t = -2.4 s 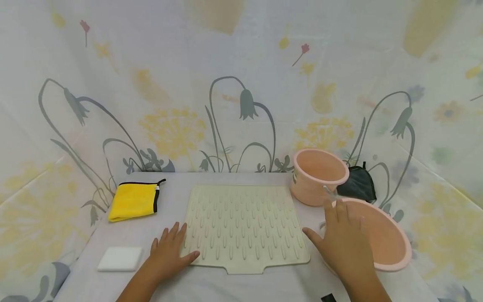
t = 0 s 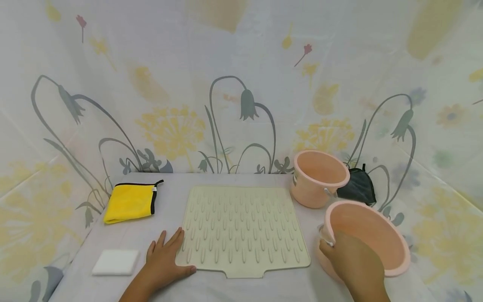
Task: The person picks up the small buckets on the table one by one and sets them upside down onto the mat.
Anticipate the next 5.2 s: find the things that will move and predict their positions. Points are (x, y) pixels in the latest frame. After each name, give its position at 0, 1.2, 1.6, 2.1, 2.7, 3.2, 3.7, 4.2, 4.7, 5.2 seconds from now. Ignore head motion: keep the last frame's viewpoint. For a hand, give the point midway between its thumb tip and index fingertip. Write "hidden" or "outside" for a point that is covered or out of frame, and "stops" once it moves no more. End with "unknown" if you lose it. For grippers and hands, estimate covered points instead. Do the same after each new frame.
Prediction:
small pink plastic bucket: (363, 242) (322, 217) (297, 211) (274, 204) (258, 209) (258, 212) (256, 215) (254, 219) (250, 220) (245, 218)
right hand: (330, 246) (304, 234) (287, 232) (274, 227) (272, 226) (275, 225) (275, 227) (272, 232) (268, 232) (268, 231)

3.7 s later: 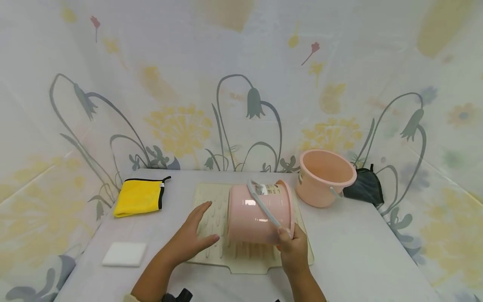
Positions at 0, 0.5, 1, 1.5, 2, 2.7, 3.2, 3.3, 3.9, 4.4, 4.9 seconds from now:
small pink plastic bucket: (261, 212) (258, 216) (254, 217) (249, 214) (235, 210) (224, 203) (207, 192) (204, 190) (201, 190) (208, 199) (214, 202)
left hand: (219, 217) (234, 205) (233, 206) (227, 203) (213, 198) (203, 189) (187, 177) (185, 175) (190, 172) (208, 179) (220, 182)
right hand: (279, 225) (276, 229) (272, 229) (272, 228) (284, 227) (298, 244) (298, 249) (298, 249) unknown

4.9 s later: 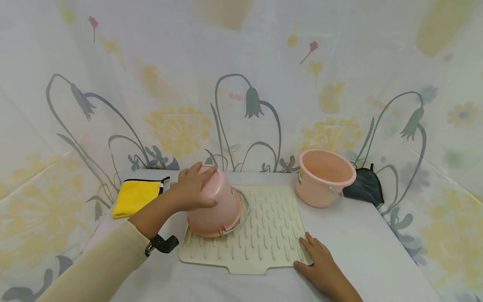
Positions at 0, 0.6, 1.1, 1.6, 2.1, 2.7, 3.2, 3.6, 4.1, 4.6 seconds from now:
left hand: (218, 182) (231, 187) (234, 187) (233, 184) (210, 189) (196, 224) (197, 244) stops

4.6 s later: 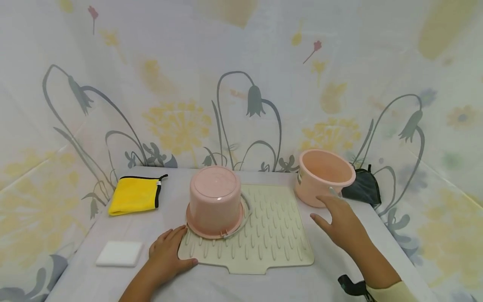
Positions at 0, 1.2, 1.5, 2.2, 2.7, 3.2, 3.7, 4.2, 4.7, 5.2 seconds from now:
small pink plastic bucket: (325, 177) (324, 178) (325, 177) (326, 177) (326, 179) (313, 184) (302, 189) (300, 197) (291, 206) (289, 211)
right hand: (315, 205) (316, 185) (317, 188) (319, 189) (323, 197) (321, 201) (318, 201) (317, 205) (311, 215) (309, 219)

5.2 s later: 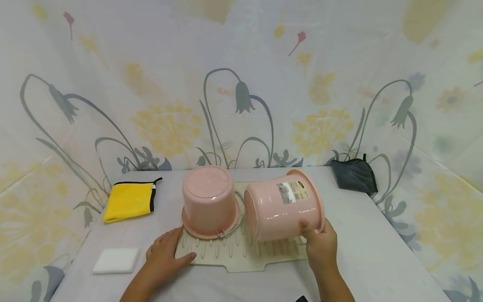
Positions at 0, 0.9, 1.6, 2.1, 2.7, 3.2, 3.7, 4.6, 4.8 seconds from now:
small pink plastic bucket: (285, 206) (284, 209) (290, 209) (289, 210) (284, 209) (272, 199) (271, 193) (273, 195) (274, 196)
left hand: (194, 238) (249, 220) (268, 219) (272, 225) (266, 227) (262, 208) (270, 188) (288, 183) (291, 185)
right hand: (305, 213) (306, 215) (309, 216) (309, 217) (309, 220) (297, 241) stops

